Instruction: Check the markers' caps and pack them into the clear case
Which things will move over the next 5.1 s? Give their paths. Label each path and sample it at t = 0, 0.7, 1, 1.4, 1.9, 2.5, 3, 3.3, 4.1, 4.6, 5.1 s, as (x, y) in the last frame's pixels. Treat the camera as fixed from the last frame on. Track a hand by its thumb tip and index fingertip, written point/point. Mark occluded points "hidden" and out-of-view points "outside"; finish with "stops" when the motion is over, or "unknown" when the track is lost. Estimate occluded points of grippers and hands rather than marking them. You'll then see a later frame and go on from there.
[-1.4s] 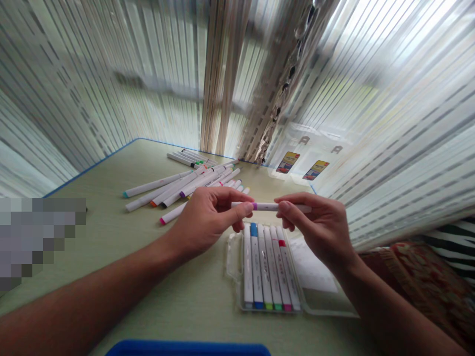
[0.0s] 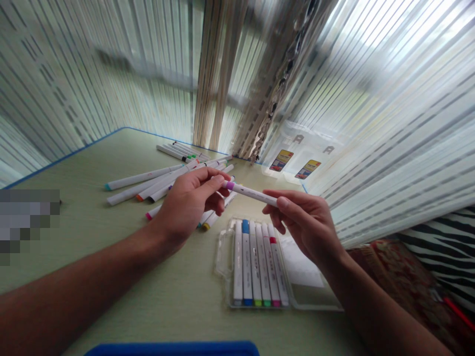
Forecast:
white marker with purple band: (250, 193) (263, 186) (273, 193) (273, 196) (269, 195) (262, 200) (265, 218) (261, 215) (250, 190) (258, 187) (258, 191)
left hand: (231, 180)/(232, 183) (235, 182)/(249, 181) (258, 211)/(269, 190) (258, 202)/(272, 195) (248, 202)/(259, 194) (247, 201)/(247, 201) (256, 220)/(253, 220) (254, 206)/(252, 212) (228, 179)/(230, 183) (234, 184)/(241, 179) (236, 188)/(241, 186)
right hand: (276, 200)/(265, 193) (291, 185)/(281, 184) (290, 185)/(281, 185) (292, 185)/(283, 185) (296, 182)/(289, 184) (276, 198)/(272, 197) (253, 223)/(255, 222) (256, 219)/(255, 219) (278, 197)/(269, 192) (287, 186)/(279, 187) (280, 190)/(278, 190)

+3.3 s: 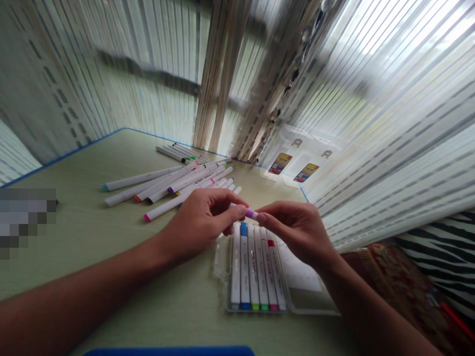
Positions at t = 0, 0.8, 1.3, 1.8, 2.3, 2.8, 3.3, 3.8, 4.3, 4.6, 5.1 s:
white marker with purple band: (260, 218) (249, 193) (257, 190) (257, 193) (261, 208) (264, 217) (254, 200) (250, 194) (258, 191) (262, 192) (262, 196)
left hand: (253, 208)/(251, 214) (228, 182)/(229, 186) (233, 186)/(241, 182) (235, 191)/(240, 188) (251, 210)/(247, 207) (258, 221)/(251, 216) (235, 189)/(238, 186) (223, 181)/(232, 181) (233, 182)/(242, 185) (242, 194)/(250, 186) (242, 197)/(250, 194)
right hand: (255, 222)/(253, 221) (277, 200)/(268, 194) (286, 189)/(278, 189) (279, 193)/(277, 193) (260, 212)/(263, 211) (254, 220)/(260, 221) (263, 211)/(259, 203) (278, 203)/(268, 192) (290, 189)/(278, 186) (291, 187)/(282, 186) (290, 187)/(282, 189)

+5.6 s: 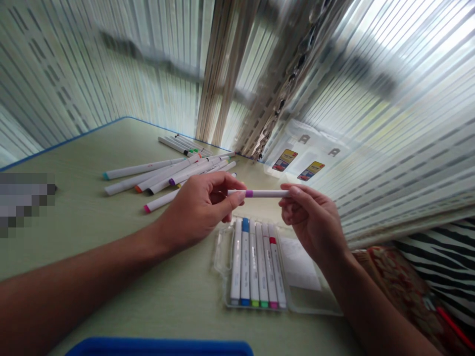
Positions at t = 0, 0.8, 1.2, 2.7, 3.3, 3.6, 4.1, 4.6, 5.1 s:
white marker with purple band: (261, 194) (265, 216) (260, 205) (267, 191) (260, 191) (262, 202) (265, 213) (261, 206) (257, 198)
left hand: (249, 197)/(248, 194) (256, 215)/(253, 217) (249, 195)/(249, 200) (248, 194)/(259, 187) (244, 191)/(246, 189) (250, 200)/(249, 199) (257, 215)/(254, 213) (248, 198)/(249, 200) (234, 185)/(240, 188)
right hand: (291, 188)/(283, 187) (256, 220)/(263, 221) (261, 214)/(261, 211) (293, 187)/(284, 187) (287, 192)/(280, 192) (271, 205)/(268, 202) (258, 218)/(261, 217) (268, 207)/(262, 203) (279, 204)/(269, 198)

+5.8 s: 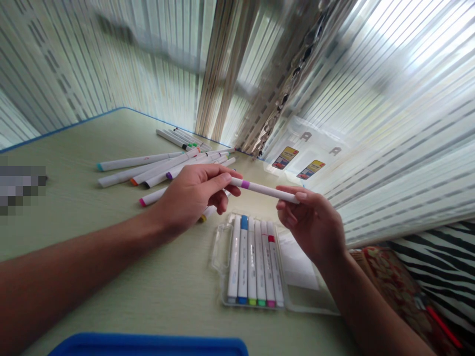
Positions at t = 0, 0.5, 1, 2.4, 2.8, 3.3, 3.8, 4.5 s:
white marker with purple band: (261, 189) (269, 191) (265, 192) (263, 214) (264, 215) (257, 194) (260, 187) (266, 189)
left hand: (234, 179)/(243, 181) (248, 195)/(259, 186) (246, 194)/(251, 190) (258, 216)/(253, 217) (256, 215)/(253, 217) (240, 183)/(243, 187) (232, 176)/(242, 179) (247, 187)/(252, 187)
right hand: (295, 197)/(280, 189) (294, 189)/(282, 186) (293, 191)/(280, 189) (256, 220)/(262, 220) (255, 223)/(259, 219) (272, 203)/(266, 196) (293, 192)/(280, 186) (296, 187)/(282, 186)

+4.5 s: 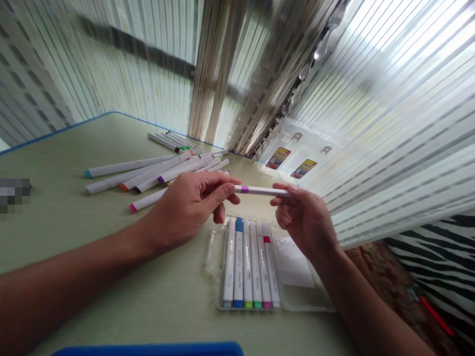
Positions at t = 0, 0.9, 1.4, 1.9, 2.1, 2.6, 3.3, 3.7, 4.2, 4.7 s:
white marker with purple band: (258, 190) (257, 212) (258, 212) (256, 204) (256, 202) (253, 196) (256, 193) (260, 192) (258, 195) (258, 208)
left hand: (239, 189)/(244, 188) (248, 212)/(246, 212) (250, 213)/(248, 214) (237, 193)/(243, 198) (232, 187)/(240, 194) (226, 183)/(234, 186) (231, 184)/(237, 189) (237, 192)/(246, 183) (238, 194)/(242, 195) (245, 206)/(242, 208)
right hand: (287, 187)/(274, 187) (252, 220)/(255, 213) (253, 218)/(255, 217) (264, 204)/(258, 202) (270, 201)/(261, 201) (279, 200)/(267, 195) (290, 198)/(275, 194) (287, 195)/(277, 192) (286, 196)/(276, 196) (259, 213)/(258, 208)

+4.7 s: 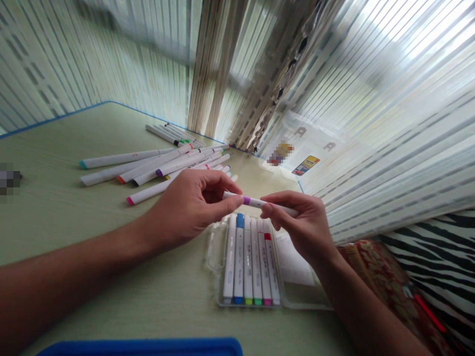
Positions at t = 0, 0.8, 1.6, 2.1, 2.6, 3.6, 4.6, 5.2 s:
white marker with purple band: (260, 204) (257, 206) (246, 192) (241, 190) (258, 208) (266, 223) (269, 229) (269, 231)
left hand: (247, 201)/(244, 203) (247, 198)/(243, 202) (224, 173)/(225, 178) (241, 172)/(235, 167) (262, 217)/(265, 203) (265, 234)/(283, 221) (264, 242)/(292, 227) (266, 240)/(289, 224)
right hand: (260, 209)/(260, 204) (255, 211)/(256, 210) (269, 204)/(259, 194) (251, 222)/(242, 211) (247, 222)/(242, 215) (249, 223)/(244, 215) stops

